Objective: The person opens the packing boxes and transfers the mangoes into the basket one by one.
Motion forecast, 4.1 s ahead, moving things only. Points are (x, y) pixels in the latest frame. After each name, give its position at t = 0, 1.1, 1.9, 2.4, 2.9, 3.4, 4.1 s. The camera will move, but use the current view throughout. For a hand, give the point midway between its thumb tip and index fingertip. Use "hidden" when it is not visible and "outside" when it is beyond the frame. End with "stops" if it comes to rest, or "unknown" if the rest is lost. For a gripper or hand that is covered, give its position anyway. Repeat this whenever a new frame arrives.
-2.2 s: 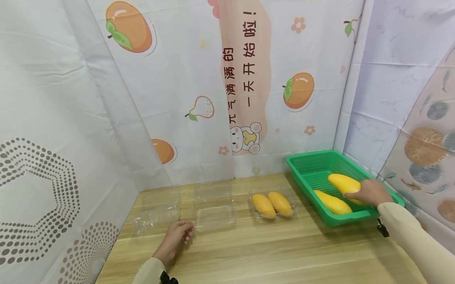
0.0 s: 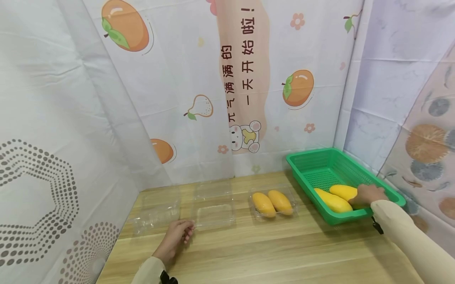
left hand: (192, 227) (189, 227) (207, 234) (226, 234) (242, 228) (249, 221) (254, 221)

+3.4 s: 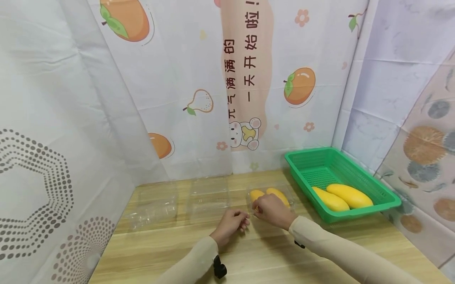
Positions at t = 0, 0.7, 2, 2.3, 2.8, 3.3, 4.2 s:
right hand: (253, 213) (257, 215) (254, 213) (254, 209) (253, 211) (263, 209) (278, 209)

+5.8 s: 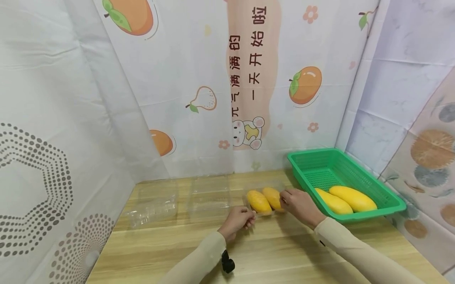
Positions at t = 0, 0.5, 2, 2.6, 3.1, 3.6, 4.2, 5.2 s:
right hand: (282, 202) (282, 180) (282, 176) (285, 183) (285, 184) (284, 184) (283, 186) (278, 197)

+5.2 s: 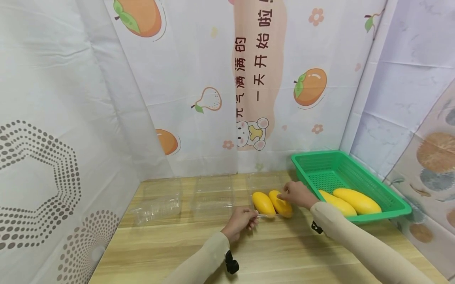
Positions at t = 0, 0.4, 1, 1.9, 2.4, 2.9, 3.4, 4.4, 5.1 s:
small yellow mango: (280, 204) (279, 203) (278, 201) (277, 197) (276, 194) (276, 193) (277, 191) (280, 188) (285, 185)
right hand: (281, 198) (280, 207) (279, 210) (280, 205) (278, 203) (279, 202) (279, 199) (282, 196) (287, 194)

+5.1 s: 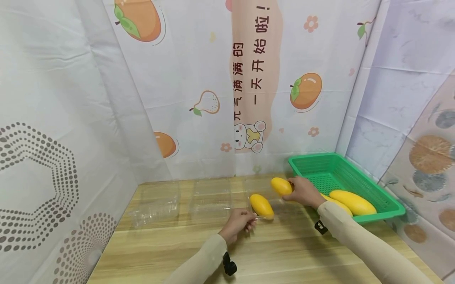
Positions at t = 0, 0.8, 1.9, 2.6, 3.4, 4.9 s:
small yellow mango: (282, 187) (287, 184) (297, 182) (307, 179) (315, 177) (329, 176)
right hand: (285, 195) (290, 193) (299, 191) (309, 184) (318, 182) (334, 181)

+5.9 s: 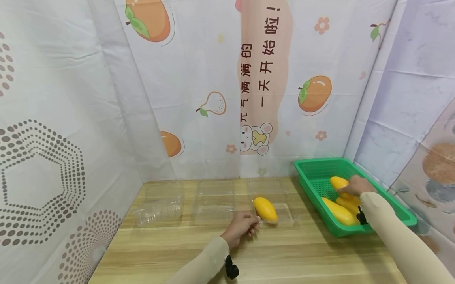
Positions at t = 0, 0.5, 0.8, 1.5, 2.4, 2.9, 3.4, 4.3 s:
right hand: (346, 193) (346, 193) (346, 193) (335, 192) (302, 186) (287, 193) (275, 203) (265, 213)

